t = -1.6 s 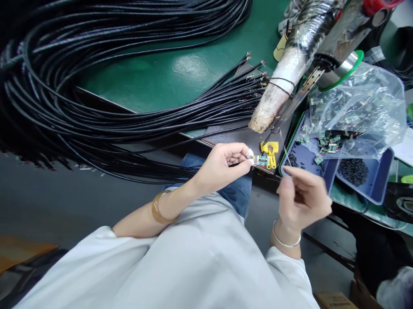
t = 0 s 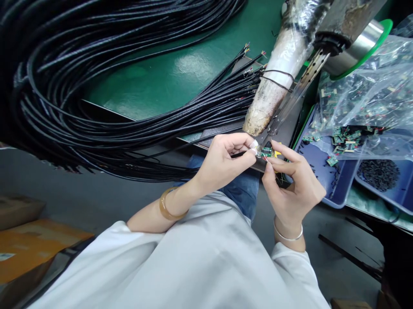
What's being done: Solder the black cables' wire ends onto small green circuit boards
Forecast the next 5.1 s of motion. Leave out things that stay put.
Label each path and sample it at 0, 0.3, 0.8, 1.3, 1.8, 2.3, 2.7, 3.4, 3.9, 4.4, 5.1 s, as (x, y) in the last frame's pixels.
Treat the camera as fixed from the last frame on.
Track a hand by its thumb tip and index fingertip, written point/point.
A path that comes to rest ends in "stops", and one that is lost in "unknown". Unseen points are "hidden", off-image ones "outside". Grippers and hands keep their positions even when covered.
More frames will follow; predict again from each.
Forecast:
black cable: (239, 154) (237, 156) (240, 161) (236, 176) (236, 177) (241, 172) (239, 179) (235, 170) (238, 160) stops
small green circuit board: (267, 153) (263, 155) (263, 168) (263, 171) (263, 173) (258, 174) (257, 173) (264, 165) (266, 157) (266, 153) (265, 153)
thin piece of solder wire: hidden hidden (270, 149) (270, 148) hidden hidden hidden (271, 147) (265, 157) stops
left hand: (258, 152)/(256, 158) (256, 156)/(255, 161) (256, 166)/(251, 169) (255, 177)/(257, 178) (256, 179)/(255, 176) (256, 175)/(251, 175) (256, 181)/(250, 180) (256, 167)/(254, 168) (255, 158)/(260, 155) (256, 152)/(260, 151) (255, 152)/(257, 153)
right hand: (268, 166)/(268, 171) (267, 166)/(268, 170) (266, 172)/(272, 176) (267, 179)/(261, 169) (262, 177)/(261, 175) (260, 179)/(259, 174) (261, 179)/(255, 171) (276, 172)/(280, 171) (267, 167)/(270, 169) (268, 163)/(268, 166) (267, 163)/(266, 167)

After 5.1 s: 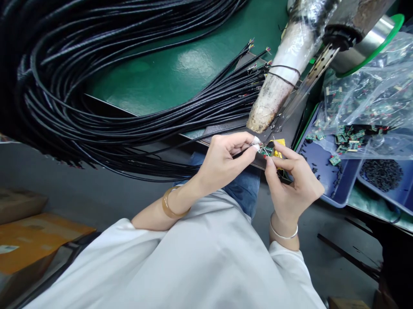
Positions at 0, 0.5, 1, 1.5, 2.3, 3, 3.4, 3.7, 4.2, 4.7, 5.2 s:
black cable: (240, 154) (240, 153) (239, 158) (235, 160) (241, 152) (240, 154) (238, 233) (238, 219) (243, 183) (238, 173) (238, 176)
small green circuit board: (268, 150) (269, 152) (267, 156) (262, 159) (269, 151) (266, 157) (262, 255) (257, 229) (265, 184) (271, 169) (272, 179)
thin piece of solder wire: (267, 152) (269, 159) (270, 160) hidden hidden hidden (334, 166) (319, 155) (302, 157) (277, 155) hidden
left hand: (258, 149)/(261, 150) (260, 149)/(262, 151) (259, 153)/(255, 158) (258, 159)/(256, 161) (257, 151)/(260, 156) (262, 155)/(257, 163) (239, 237)/(246, 249) (239, 221)/(243, 229) (251, 187)/(247, 190) (260, 174)/(259, 177) (260, 182)/(254, 185)
right hand: (270, 161)/(269, 164) (271, 164)/(271, 170) (269, 166)/(269, 169) (267, 168)/(268, 170) (269, 157)/(269, 160) (268, 164)/(267, 168) (347, 204)/(334, 207) (316, 164)/(318, 164) (295, 196)/(298, 199) (273, 176)/(266, 177) (311, 190)/(324, 178)

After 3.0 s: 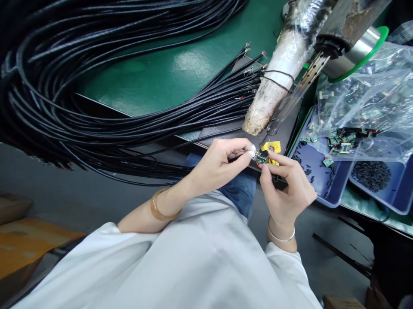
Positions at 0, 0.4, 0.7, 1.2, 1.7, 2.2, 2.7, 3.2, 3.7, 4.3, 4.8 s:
black cable: (236, 156) (234, 235) (234, 221) (239, 184) (234, 175) (234, 178) (238, 166) (237, 155) stops
small green circuit board: (262, 159) (257, 256) (252, 230) (261, 186) (266, 171) (268, 180) (257, 171) (263, 152) (266, 147) (263, 150) (268, 148)
thin piece of solder wire: hidden (326, 168) (313, 157) (296, 160) (272, 157) hidden hidden hidden (261, 152) (269, 156) (278, 159)
left hand: (257, 157)/(252, 165) (235, 239)/(241, 251) (235, 223)/(239, 231) (247, 189)/(243, 191) (256, 176)/(255, 178) (256, 184)/(249, 187) (255, 171)/(249, 175) (258, 158)/(252, 155) (261, 159)/(255, 152) stops
right hand: (263, 166)/(263, 170) (339, 205)/(327, 208) (310, 165)/(312, 166) (290, 197)/(293, 200) (268, 178)/(262, 179) (304, 192)/(316, 179) (263, 178)/(263, 185) (266, 163)/(268, 168) (264, 157)/(265, 159) (263, 159)/(265, 163) (292, 166)/(293, 167)

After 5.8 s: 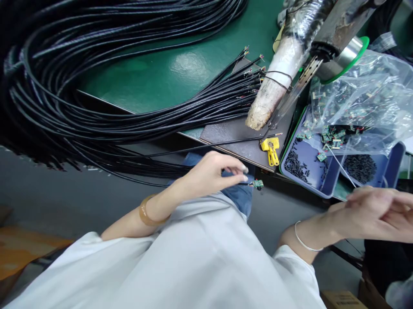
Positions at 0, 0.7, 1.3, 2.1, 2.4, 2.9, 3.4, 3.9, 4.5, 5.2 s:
black cable: (232, 142) (263, 235) (240, 160) (247, 165) (245, 164) (244, 163) (244, 163) (244, 163) (244, 151) (240, 149)
small green circuit board: hidden (326, 156) (256, 170) (260, 155) (261, 154) (258, 155) (259, 154) (266, 156) (263, 148) (265, 141)
left hand: (244, 176)/(244, 175) (257, 234)/(260, 234) (257, 170)/(251, 169) (267, 173)/(257, 173) (261, 167)/(254, 171) (262, 168)/(254, 171) (260, 167)/(252, 169) (260, 167)/(253, 167) (260, 153)/(259, 157) (261, 147)/(259, 148)

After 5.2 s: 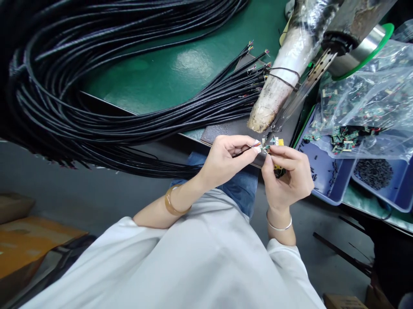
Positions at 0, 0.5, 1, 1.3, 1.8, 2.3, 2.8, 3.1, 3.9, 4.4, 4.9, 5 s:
black cable: (241, 152) (242, 151) (240, 154) (240, 154) (240, 151) (241, 165) (235, 174) (236, 175) (242, 163) (241, 165) (242, 159) (242, 156)
small green circuit board: (268, 144) (267, 144) (267, 145) (266, 145) (267, 143) (274, 162) (263, 171) (262, 175) (264, 163) (264, 162) (266, 154) (268, 153)
left hand: (263, 150)/(262, 152) (262, 152)/(262, 154) (262, 151)/(262, 154) (262, 151)/(262, 155) (260, 149)/(261, 156) (261, 169)/(262, 166) (259, 177)/(257, 179) (258, 180)/(257, 183) (260, 167)/(254, 168) (259, 165)/(253, 171) (258, 157)/(253, 165) (260, 156)/(254, 163)
right hand: (267, 156)/(269, 160) (265, 158)/(267, 163) (264, 159)/(266, 165) (267, 156)/(267, 158) (264, 158)/(265, 162) (279, 162)/(284, 166) (270, 173)/(266, 172) (263, 176)/(260, 175) (268, 178)/(266, 167) (268, 166)/(270, 169) (270, 160)/(271, 161) (270, 159)/(271, 160)

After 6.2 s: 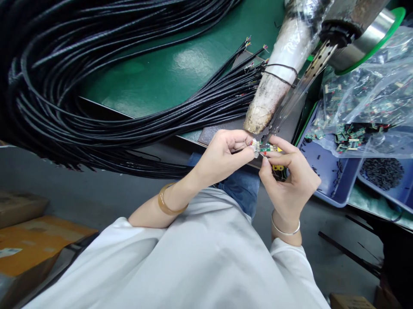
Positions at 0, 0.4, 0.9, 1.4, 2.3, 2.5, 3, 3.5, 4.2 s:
black cable: (239, 150) (243, 163) (236, 175) (236, 178) (238, 176) (235, 175) (234, 174) (237, 154) (239, 146)
small green circuit board: (266, 149) (268, 162) (261, 173) (261, 174) (268, 173) (266, 176) (264, 176) (264, 157) (267, 149)
thin piece of solder wire: hidden (277, 146) hidden hidden hidden hidden hidden (277, 163) hidden
left hand: (257, 151)/(255, 157) (259, 167)/(257, 170) (257, 178)/(258, 176) (256, 183)/(256, 181) (258, 188)/(255, 182) (258, 181)/(253, 184) (256, 179)/(249, 182) (256, 155)/(250, 165) (257, 146)/(255, 156)
right hand: (266, 160)/(266, 167) (274, 163)/(278, 166) (266, 181)/(262, 168) (266, 180)/(259, 169) (278, 176)/(280, 163) (273, 173)/(272, 164) (269, 174)/(268, 165) (295, 171)/(302, 168) (268, 161)/(269, 162)

